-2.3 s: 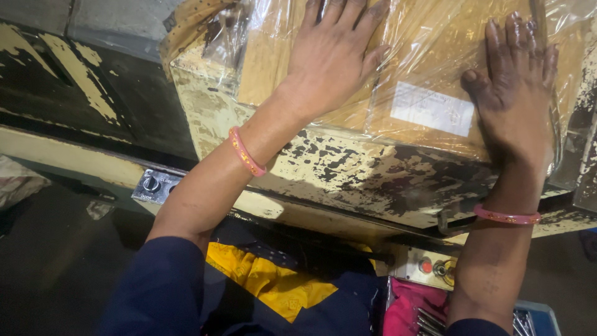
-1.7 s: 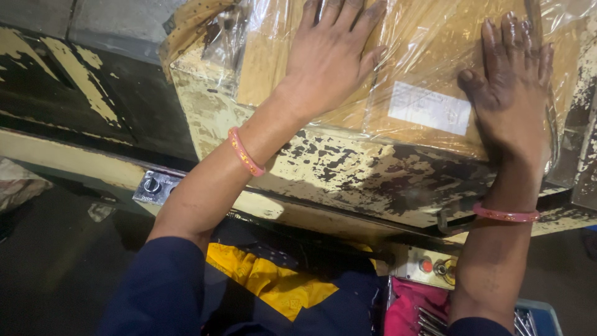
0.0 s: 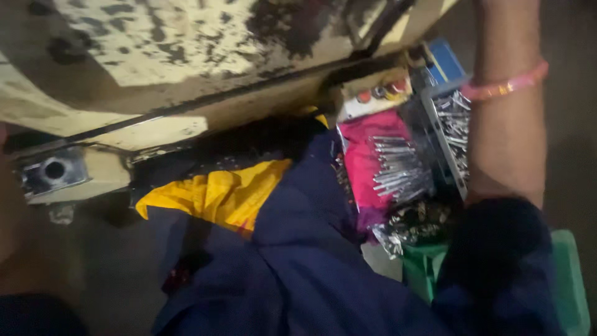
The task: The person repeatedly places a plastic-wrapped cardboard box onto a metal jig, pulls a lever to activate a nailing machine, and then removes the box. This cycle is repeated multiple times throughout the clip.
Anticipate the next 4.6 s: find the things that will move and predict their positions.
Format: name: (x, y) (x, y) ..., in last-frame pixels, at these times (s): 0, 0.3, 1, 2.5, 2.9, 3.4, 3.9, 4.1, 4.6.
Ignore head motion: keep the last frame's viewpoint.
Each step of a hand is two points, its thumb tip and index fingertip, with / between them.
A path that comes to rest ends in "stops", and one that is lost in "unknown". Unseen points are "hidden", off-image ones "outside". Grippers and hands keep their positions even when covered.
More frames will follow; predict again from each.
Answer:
sliding machine door with plastic-wrapped cardboard cover: (205, 42) (205, 42) (211, 37) outside outside outside outside outside outside
thin steel rod: hidden hidden hidden (305, 28) outside outside outside hidden hidden

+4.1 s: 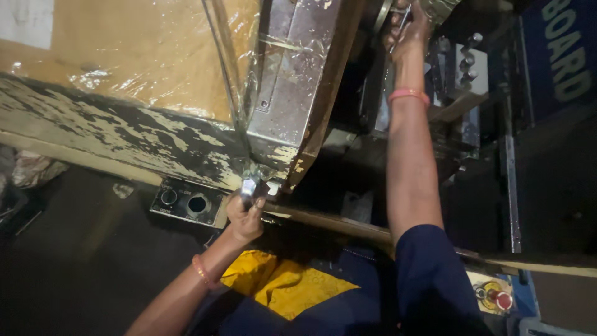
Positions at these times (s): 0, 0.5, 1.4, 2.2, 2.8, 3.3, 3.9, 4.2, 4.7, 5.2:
sliding machine door with plastic-wrapped cardboard cover: (159, 89) (139, 122) (162, 122) (162, 122) (124, 138) (176, 160) (221, 192) (271, 208) (337, 188) (407, 149)
thin steel rod: (403, 21) hidden hidden hidden (354, 85) hidden hidden hidden hidden hidden
black rotary selector knob: (169, 197) (169, 197) (155, 217) (154, 208) (144, 209) stops
left hand: (259, 199)/(261, 199) (261, 207)/(259, 206) (159, 212)/(155, 210) (159, 203)/(149, 204) (232, 215)/(220, 184) (222, 184)/(179, 156) (317, 227)/(283, 192) (405, 283)/(390, 232) (473, 298)/(475, 257) (449, 256)/(488, 234)
right hand: outside/(402, 9) (433, 12)/(411, 19) (405, 26)/(391, 39) (383, 20)/(376, 37) (350, 82)/(355, 87) (483, 300)/(485, 287) outside/(439, 300) outside/(429, 289) (426, 331)/(435, 305) (500, 325)/(496, 269)

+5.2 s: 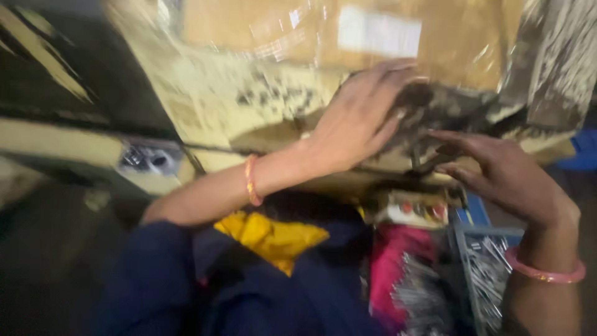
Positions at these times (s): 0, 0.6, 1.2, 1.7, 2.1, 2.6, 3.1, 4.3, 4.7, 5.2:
left hand: (389, 122)/(406, 84) outside outside (303, 0)/outside outside (303, 3)/outside (303, 2)/outside outside stops
right hand: (443, 173)/(430, 134) (401, 5)/outside (401, 9)/outside (395, 8)/outside stops

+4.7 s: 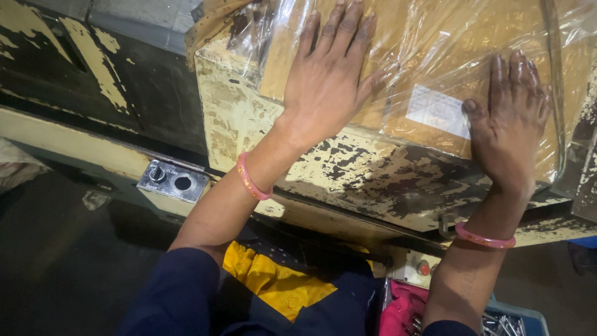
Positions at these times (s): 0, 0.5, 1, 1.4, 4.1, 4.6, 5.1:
sliding machine door with plastic-wrapped cardboard cover: (395, 124) (395, 124) (395, 124) (395, 124) (395, 124) (331, 161) (297, 182)
right hand: (469, 97)/(499, 56) (469, 101)/(499, 58) (469, 100)/(499, 58) (471, 99)/(501, 58) (415, 274)/(420, 280) (409, 307)/(412, 306) (427, 307)/(428, 306)

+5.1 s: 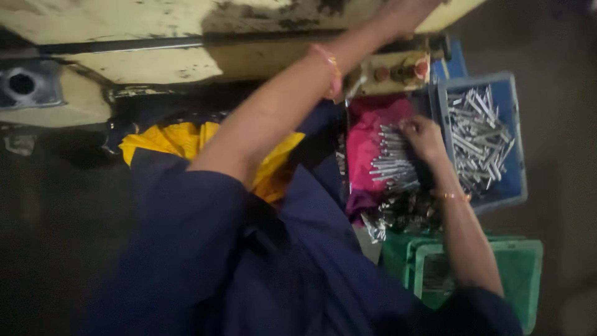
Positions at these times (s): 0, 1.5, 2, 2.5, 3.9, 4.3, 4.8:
sliding machine door with plastic-wrapped cardboard cover: (205, 19) outside outside outside outside hidden hidden
thin steel rod: (401, 126) outside outside outside hidden hidden hidden
black rotary selector knob: outside outside outside outside outside (15, 58) (20, 84)
left hand: outside outside outside outside outside (25, 53)/(3, 57) (9, 70)/(36, 90)
right hand: (404, 126)/(406, 123) outside outside outside outside outside unknown

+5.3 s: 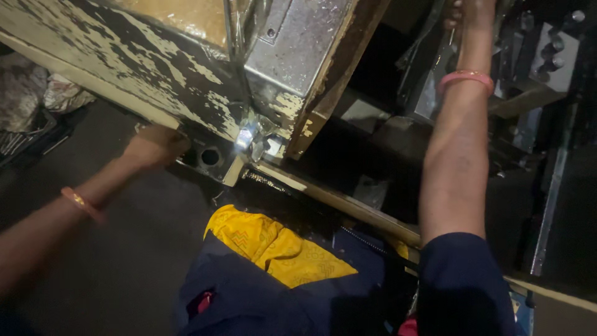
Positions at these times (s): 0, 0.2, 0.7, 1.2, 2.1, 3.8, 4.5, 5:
sliding machine door with plastic-wrapped cardboard cover: (196, 56) (196, 56) (132, 99) (227, 127) (334, 191) (434, 146) stops
black rotary selector knob: (182, 144) (183, 147) (164, 147) stops
left hand: (187, 142)/(178, 146) (188, 146)/(174, 142) (242, 152)/(241, 126) (229, 138)/(193, 91) (445, 284)/(458, 235) (500, 72)/outside (486, 80)/outside (491, 80)/outside
right hand: outside outside (408, 62)/(414, 66) (492, 308)/(494, 298) (432, 318)/(443, 282) outside outside outside

